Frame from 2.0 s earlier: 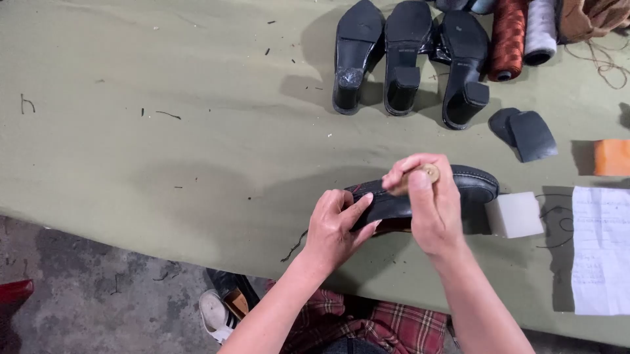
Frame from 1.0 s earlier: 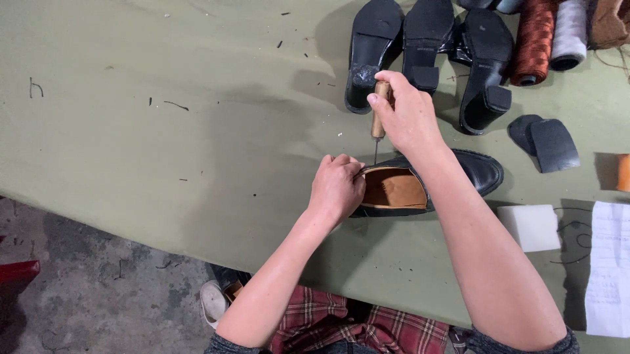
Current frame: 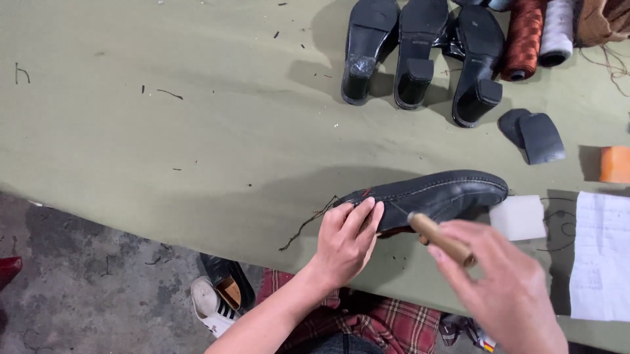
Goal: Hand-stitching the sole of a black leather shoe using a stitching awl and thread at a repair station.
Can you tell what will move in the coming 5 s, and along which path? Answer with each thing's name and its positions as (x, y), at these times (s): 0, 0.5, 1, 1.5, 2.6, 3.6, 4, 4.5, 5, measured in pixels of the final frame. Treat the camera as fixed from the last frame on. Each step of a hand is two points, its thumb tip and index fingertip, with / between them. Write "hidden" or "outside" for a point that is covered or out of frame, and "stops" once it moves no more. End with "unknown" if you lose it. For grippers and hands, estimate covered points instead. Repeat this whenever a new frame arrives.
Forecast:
black leather loafer: (418, 200) (413, 209) (415, 205) (412, 210) (421, 208) (414, 212) (415, 211) (413, 208) (416, 196)
wooden-handled stitching awl: (431, 233) (428, 220) (429, 219) (457, 203) (443, 254) (412, 167) (418, 162) (446, 183) (433, 200)
left hand: (373, 220)/(380, 207) (375, 224)/(383, 222) (376, 221)/(383, 219) (368, 221)/(382, 216) (375, 216)/(383, 214) (371, 223)/(384, 216) (373, 228)/(384, 216) (373, 217)/(385, 216) (381, 210)/(385, 212)
right hand: (434, 259)/(438, 228) (403, 207)/(424, 219) (415, 206)/(424, 215) (468, 187)/(468, 202) (452, 272)/(457, 252) (389, 161)/(432, 163) (404, 158)/(410, 157) (424, 179)/(446, 178) (406, 212)/(434, 190)

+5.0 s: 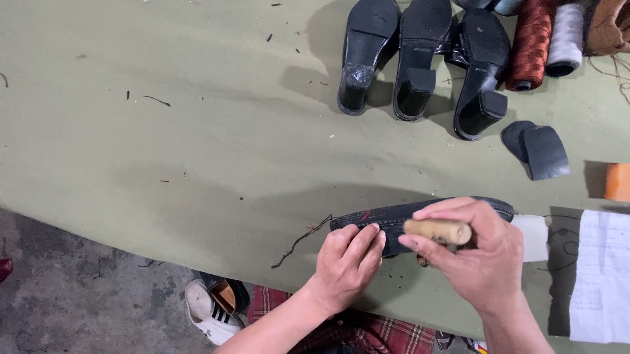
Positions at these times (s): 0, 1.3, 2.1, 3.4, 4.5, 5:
wooden-handled stitching awl: (431, 230) (465, 232) (467, 233) (472, 240) (467, 258) (469, 258)
left hand: (376, 234)/(380, 236) (360, 215)/(369, 216) (360, 220)/(368, 220) (380, 210)/(381, 204) (373, 210)/(379, 215) (375, 210)/(379, 216)
right hand: (402, 240)/(432, 219) (468, 233)/(481, 221) (477, 228)/(488, 230) (484, 238)/(494, 243) (475, 265)/(483, 259) (480, 262)/(485, 257)

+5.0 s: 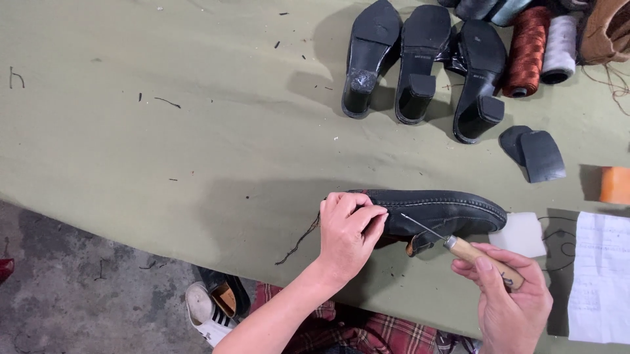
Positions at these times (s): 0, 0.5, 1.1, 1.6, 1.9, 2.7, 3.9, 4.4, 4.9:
black leather loafer: (415, 216) (417, 216) (417, 215) (416, 214) (418, 213) (417, 214) (418, 206) (418, 202) (419, 189)
wooden-handled stitching awl: (471, 255) (462, 258) (464, 252) (425, 244) (425, 243) (426, 244) (409, 280) (404, 253) (404, 237)
left hand: (379, 208)/(384, 213) (378, 208)/(383, 213) (373, 214)/(375, 201) (360, 210)/(366, 209) (349, 211)/(356, 209) (329, 206)/(331, 189) (367, 191)/(372, 191) (366, 185)/(374, 182) (382, 196)/(376, 172)
right hand: (482, 259)/(486, 255) (500, 249)/(483, 252) (476, 255)/(462, 242) (427, 263)/(432, 231) (427, 262)/(433, 230) (426, 262)/(435, 230) (407, 295)/(411, 273) (406, 268)/(409, 246) (403, 252)/(419, 224)

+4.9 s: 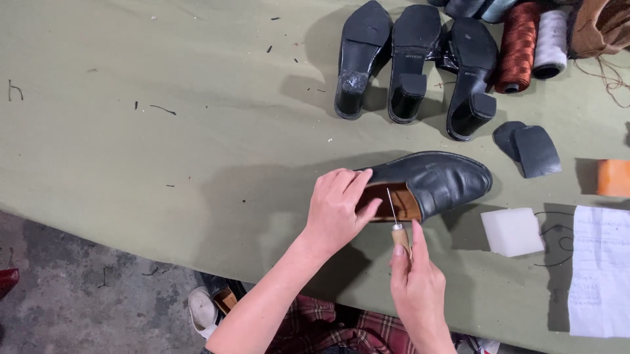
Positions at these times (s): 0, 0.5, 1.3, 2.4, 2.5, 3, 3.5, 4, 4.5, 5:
black leather loafer: (413, 188) (410, 182) (412, 180) (410, 177) (410, 176) (410, 180) (411, 182) (413, 179) (412, 174) (410, 171)
wooden-handled stitching awl: (400, 237) (405, 225) (381, 199) (378, 194) (378, 193) (379, 194) (384, 201) (379, 189) (379, 184) (380, 181)
left hand: (375, 197)/(369, 173) (351, 171)/(364, 164) (345, 164)/(360, 161) (346, 159)/(357, 160) (346, 160)/(356, 160) (347, 164)/(357, 161) (348, 172)/(353, 180) (353, 171)/(354, 165) (352, 165)/(352, 170) (352, 159)/(352, 169)
right hand: (398, 252)/(415, 223) (406, 239)/(412, 216) (383, 213)/(389, 192) (379, 205)/(386, 185) (380, 205)/(386, 185) (381, 209)/(390, 204) (383, 211)/(393, 192) (383, 206)/(387, 189) (393, 201)/(381, 181) (372, 194)/(382, 179)

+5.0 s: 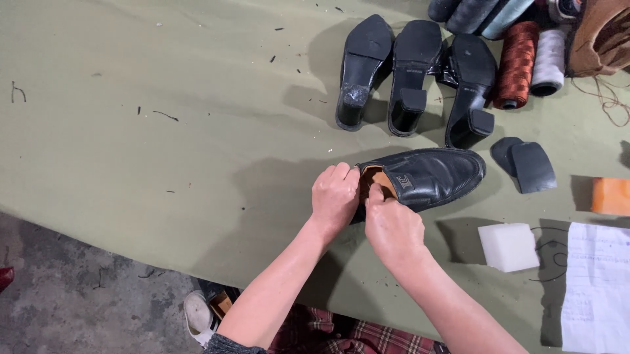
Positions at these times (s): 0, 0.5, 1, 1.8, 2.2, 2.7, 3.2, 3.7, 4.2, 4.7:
black leather loafer: (408, 183) (408, 188) (420, 217) (430, 225) (423, 226) (412, 201) (407, 196) (406, 192) (406, 196) (424, 234)
wooden-handled stitching awl: (378, 193) (380, 197) (391, 246) (394, 256) (401, 261) (386, 223) (379, 214) (377, 206) (379, 211) (394, 256)
left hand: (352, 171)/(351, 181) (353, 173)/(356, 180) (382, 212)/(388, 210) (375, 211)/(383, 215) (375, 212)/(383, 218) (358, 191)/(365, 198) (347, 191)/(361, 190) (354, 191)/(359, 191) (358, 197)/(362, 197) (367, 230)/(379, 235)
right hand: (370, 205)/(381, 191) (373, 209)/(382, 189) (390, 253)/(397, 238) (387, 261)/(403, 243) (403, 264)/(389, 261) (386, 230)/(396, 217) (377, 222)/(388, 207) (373, 212)/(382, 207) (378, 220)/(390, 204) (388, 264)/(398, 246)

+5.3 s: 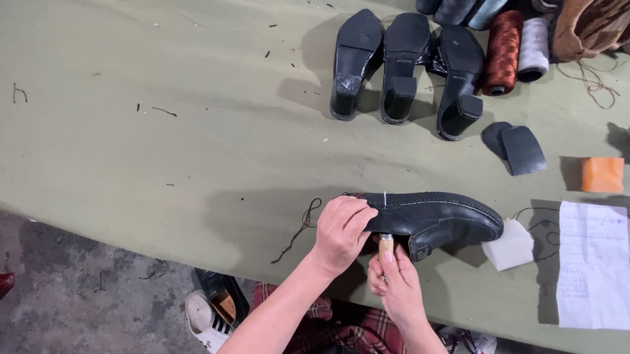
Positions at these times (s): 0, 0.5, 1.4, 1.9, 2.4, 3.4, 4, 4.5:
left hand: (361, 211)/(372, 212) (362, 208)/(375, 213) (359, 209)/(376, 212) (359, 209)/(375, 211) (356, 212)/(375, 211) (365, 210)/(374, 193) (374, 191)/(379, 204) (347, 213)/(366, 214)
right hand: (383, 251)/(375, 249) (383, 255)/(399, 238) (383, 259)/(399, 242) (383, 259)/(385, 246) (384, 258)/(401, 240) (383, 261)/(395, 243) stops

